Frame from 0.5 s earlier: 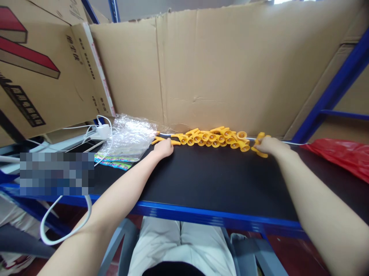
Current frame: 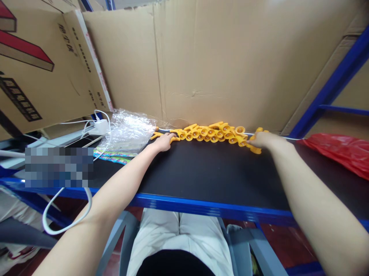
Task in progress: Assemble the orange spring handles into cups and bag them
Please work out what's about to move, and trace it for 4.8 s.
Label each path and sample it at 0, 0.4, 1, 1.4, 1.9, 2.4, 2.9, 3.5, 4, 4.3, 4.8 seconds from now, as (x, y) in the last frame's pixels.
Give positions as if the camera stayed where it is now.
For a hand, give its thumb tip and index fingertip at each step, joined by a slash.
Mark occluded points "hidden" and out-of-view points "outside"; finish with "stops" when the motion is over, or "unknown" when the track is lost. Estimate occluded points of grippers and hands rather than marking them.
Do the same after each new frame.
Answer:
orange spring handle: (174, 139) (174, 143) (182, 145) (182, 144) (183, 145) (187, 146) (187, 146) (187, 143) stops
orange plastic cup: hidden (249, 151) (213, 148) (208, 146) (207, 147) (202, 147) (203, 147) (203, 144) (204, 145) (204, 144) (203, 142)
left hand: (168, 144)/(175, 138) (173, 146)/(176, 140) (177, 147)/(180, 143) (178, 147)/(179, 144) (178, 146)/(180, 144) (183, 148)/(184, 145) (185, 144)/(186, 143) (186, 149)/(187, 142) stops

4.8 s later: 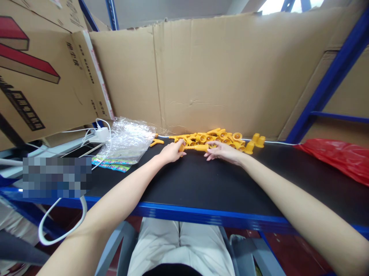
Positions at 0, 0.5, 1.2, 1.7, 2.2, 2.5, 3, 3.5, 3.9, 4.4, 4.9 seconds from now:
orange spring handle: (186, 147) (186, 148) (187, 147) (187, 148) (187, 148) (187, 148) (187, 148) (187, 149) (187, 148) (187, 148) (197, 128)
orange plastic cup: (201, 148) (201, 148) (201, 147) (201, 148) (201, 148) (201, 149) (202, 149) (200, 149) (201, 148) (201, 149) (212, 130)
left hand: (185, 154)/(185, 146) (185, 154)/(185, 146) (185, 154)/(185, 146) (186, 154)/(185, 145) (186, 153)/(185, 146) (186, 153)/(186, 146) (186, 153)/(186, 146) (186, 153)/(186, 146) (185, 153)/(186, 146) (186, 153)/(186, 146) (168, 145)/(167, 136)
right hand: (207, 149)/(206, 146) (207, 144)/(209, 153) (207, 152)/(204, 142) (207, 148)/(204, 146) (207, 147)/(204, 149) (207, 146)/(206, 152) (206, 151)/(204, 146) (205, 149)/(204, 149) (205, 148)/(204, 149) (206, 148)/(206, 151) (212, 133)/(218, 128)

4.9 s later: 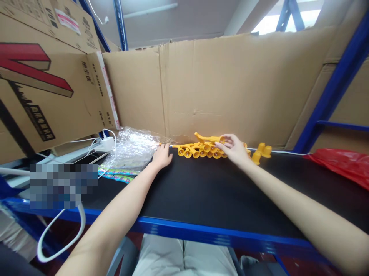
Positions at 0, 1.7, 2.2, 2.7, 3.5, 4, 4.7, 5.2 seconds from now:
orange spring handle: hidden (172, 158) (181, 159) (181, 159) (181, 159) (185, 161) stops
orange plastic cup: (256, 157) hidden (212, 162) (211, 161) (210, 162) (207, 162) (208, 164) (211, 163)
left hand: (172, 154)/(170, 145) (169, 160)/(174, 159) (178, 161)/(177, 159) (178, 161)/(177, 159) (179, 161)/(178, 159) (182, 163)/(181, 160) stops

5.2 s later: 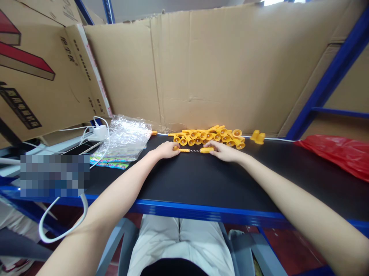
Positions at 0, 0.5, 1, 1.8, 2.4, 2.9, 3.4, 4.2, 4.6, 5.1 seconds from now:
orange plastic cup: (206, 150) (203, 150) (208, 150) (208, 149) (208, 148) (208, 149) (202, 148) (202, 147) stops
left hand: (180, 151)/(179, 149) (182, 151)/(181, 149) (182, 152)/(181, 150) (182, 151)/(181, 150) (182, 151)/(181, 150) (182, 151)/(181, 150) (185, 151)/(185, 146) (185, 150)/(185, 144) stops
right hand: (210, 151)/(205, 148) (205, 151)/(200, 146) (210, 150)/(205, 148) (210, 150)/(206, 148) (208, 151)/(205, 147) (209, 150)/(206, 146) (204, 144)/(203, 145) (206, 140)/(206, 146) (205, 144)/(208, 149) (204, 148)/(205, 144)

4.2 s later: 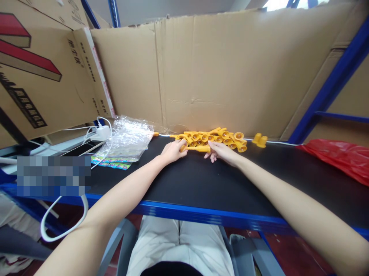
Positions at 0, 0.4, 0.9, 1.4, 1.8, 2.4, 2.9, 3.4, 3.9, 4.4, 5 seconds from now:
right hand: (208, 142)/(207, 148) (207, 147)/(210, 151) (206, 150)/(207, 146) (207, 142)/(208, 153) (206, 152)/(207, 145) (207, 149)/(206, 148) (206, 152)/(206, 146) (206, 146)/(210, 154) (208, 145)/(208, 153) (208, 144)/(208, 155) (209, 141)/(208, 153)

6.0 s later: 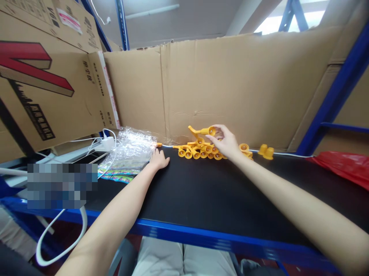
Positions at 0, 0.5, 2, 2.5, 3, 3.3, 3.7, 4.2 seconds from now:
orange plastic cup: (210, 131) (205, 141) hidden hidden hidden hidden hidden hidden
orange spring handle: (159, 145) (159, 145) (161, 147) (164, 149) (165, 151) (166, 153) stops
left hand: (169, 157)/(162, 152) (170, 157)/(162, 153) (171, 156)/(165, 154) (173, 156)/(170, 155) (173, 157)/(173, 159) (176, 158)/(176, 161) (171, 157)/(172, 152) (169, 158)/(173, 153)
right hand: (207, 136)/(211, 128) (204, 145)/(202, 141) (260, 143)/(258, 139) (270, 160)/(272, 155) (258, 158)/(261, 159) stops

